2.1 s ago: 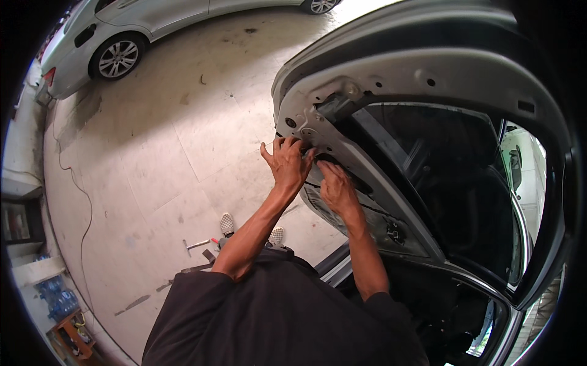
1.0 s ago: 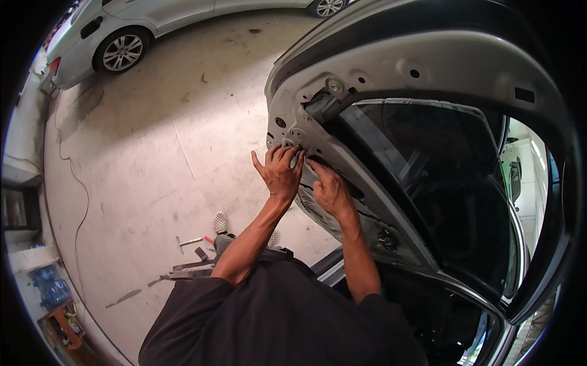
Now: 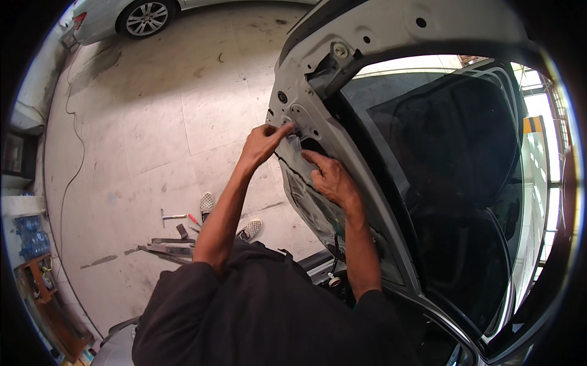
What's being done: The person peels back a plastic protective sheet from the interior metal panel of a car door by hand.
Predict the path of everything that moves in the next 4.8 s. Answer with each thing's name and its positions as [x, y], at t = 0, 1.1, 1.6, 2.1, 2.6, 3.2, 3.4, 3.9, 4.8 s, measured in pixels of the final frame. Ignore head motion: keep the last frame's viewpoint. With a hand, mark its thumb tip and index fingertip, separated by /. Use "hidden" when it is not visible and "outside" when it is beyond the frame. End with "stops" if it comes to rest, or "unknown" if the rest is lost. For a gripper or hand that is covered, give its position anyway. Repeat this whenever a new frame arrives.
left hand: [285, 127]/[274, 134] [299, 133]/[293, 140] [290, 135]/[291, 139] [303, 140]/[294, 142] [287, 151]/[291, 155] [289, 147]/[287, 152] [281, 159]/[279, 162] [293, 146]/[277, 144] [266, 143]/[265, 136]
right hand: [319, 169]/[307, 151] [316, 172]/[306, 153] [314, 173]/[304, 153] [313, 175]/[304, 154] [312, 178]/[302, 159] [312, 178]/[302, 162] [312, 177]/[302, 163] [302, 196]/[301, 180] [297, 197]/[297, 184]

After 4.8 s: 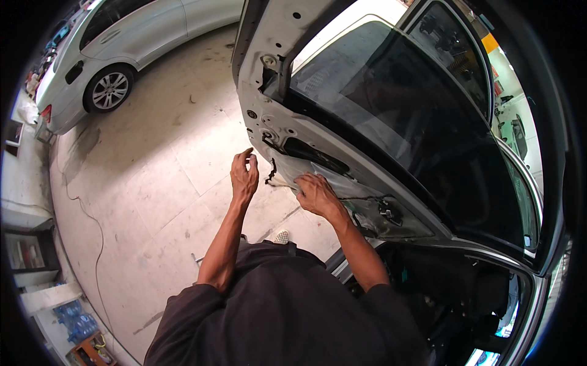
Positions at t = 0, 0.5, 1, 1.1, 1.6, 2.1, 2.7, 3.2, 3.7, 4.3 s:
translucent plastic sheet with black sealant edge: [314, 186] [316, 188] [312, 179] [312, 175] [320, 185] [303, 183] [303, 181] [311, 186] [325, 194] [313, 189]
left hand: [256, 157]/[253, 151] [272, 159]/[277, 167] [271, 144]/[275, 150] [272, 145]/[275, 151] [274, 151]/[276, 158] [266, 163]/[262, 160] [248, 169]/[262, 164] [268, 163]/[274, 166] [282, 195]/[290, 191] [284, 165]/[279, 170]
right hand: [301, 192]/[297, 181] [315, 209]/[309, 200] [315, 207]/[308, 199] [323, 196]/[316, 186] [354, 164]/[357, 151] [358, 164]/[364, 148] stops

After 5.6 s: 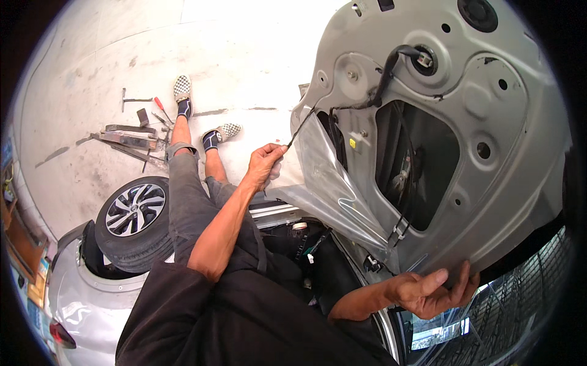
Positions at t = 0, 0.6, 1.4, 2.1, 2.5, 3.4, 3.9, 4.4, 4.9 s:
translucent plastic sheet with black sealant edge: [328, 192] [318, 172] [316, 180] [311, 192] [315, 198] [325, 184] [325, 184] hidden hidden
left hand: [284, 148]/[283, 153] [257, 113]/[258, 122] [311, 116]/[306, 118] [268, 134]/[286, 152] [271, 189]/[268, 195] [110, 81]/[103, 84] outside unknown
right hand: [447, 275]/[467, 262] [446, 271]/[465, 261] [448, 277]/[466, 269] [444, 271]/[463, 264] [444, 261]/[462, 261] [420, 248]/[446, 259] [417, 245]/[425, 262] [218, 198]/[213, 205] outside

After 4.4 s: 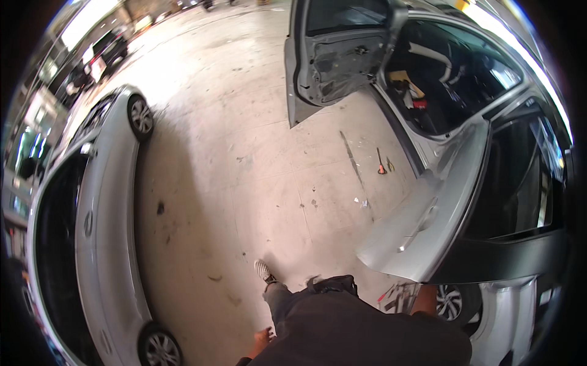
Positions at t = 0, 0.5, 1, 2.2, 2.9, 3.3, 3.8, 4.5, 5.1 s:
translucent plastic sheet with black sealant edge: [338, 71] [338, 71] [338, 71] [338, 71] [338, 71] [338, 71] [342, 65] stops
left hand: [263, 322]/[269, 323] [208, 217]/[209, 223] [347, 135]/[360, 135] [295, 73]/[284, 78] [299, 76]/[296, 79] [300, 69]/[308, 66] [310, 60]/[317, 61] [318, 59]/[322, 60] [314, 53]/[317, 60]
right hand: [441, 257]/[444, 257] [319, 312]/[315, 315] [326, 253]/[323, 254] [350, 88]/[349, 87] [360, 84]/[355, 83] [336, 62]/[330, 62] [319, 52]/[322, 56] stops

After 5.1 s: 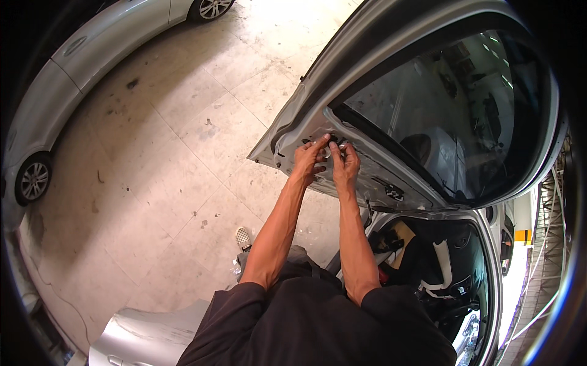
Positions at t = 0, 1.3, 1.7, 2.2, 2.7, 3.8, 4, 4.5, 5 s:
translucent plastic sheet with black sealant edge: [356, 183] [354, 182] [352, 181] [347, 180] [352, 183] [349, 177] stops
left hand: [327, 137]/[325, 146] [319, 139]/[322, 143] [315, 142]/[328, 147] [313, 144]/[318, 148] [316, 142]/[322, 143] [301, 150]/[315, 154] [311, 141]/[318, 148] [311, 144]/[313, 146] [305, 144]/[320, 139]

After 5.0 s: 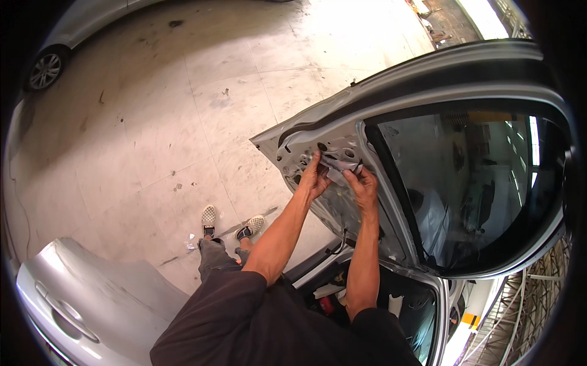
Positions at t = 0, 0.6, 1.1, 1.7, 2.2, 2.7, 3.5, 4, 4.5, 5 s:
left hand: [317, 149]/[332, 152] [310, 164]/[329, 170] [314, 163]/[320, 164] [313, 159]/[324, 170] [314, 174]/[319, 174] [298, 171]/[315, 176] [299, 175]/[302, 181] [296, 174]/[292, 165] [302, 178]/[298, 168] [298, 180]/[298, 174]
right hand: [346, 171]/[344, 165] [352, 177]/[349, 171] [357, 179]/[354, 172] [361, 181]/[358, 169] [357, 183]/[357, 175] [359, 186]/[356, 177] [357, 187]/[354, 176] [357, 188]/[356, 177] [363, 193]/[363, 176] [365, 194]/[367, 179]

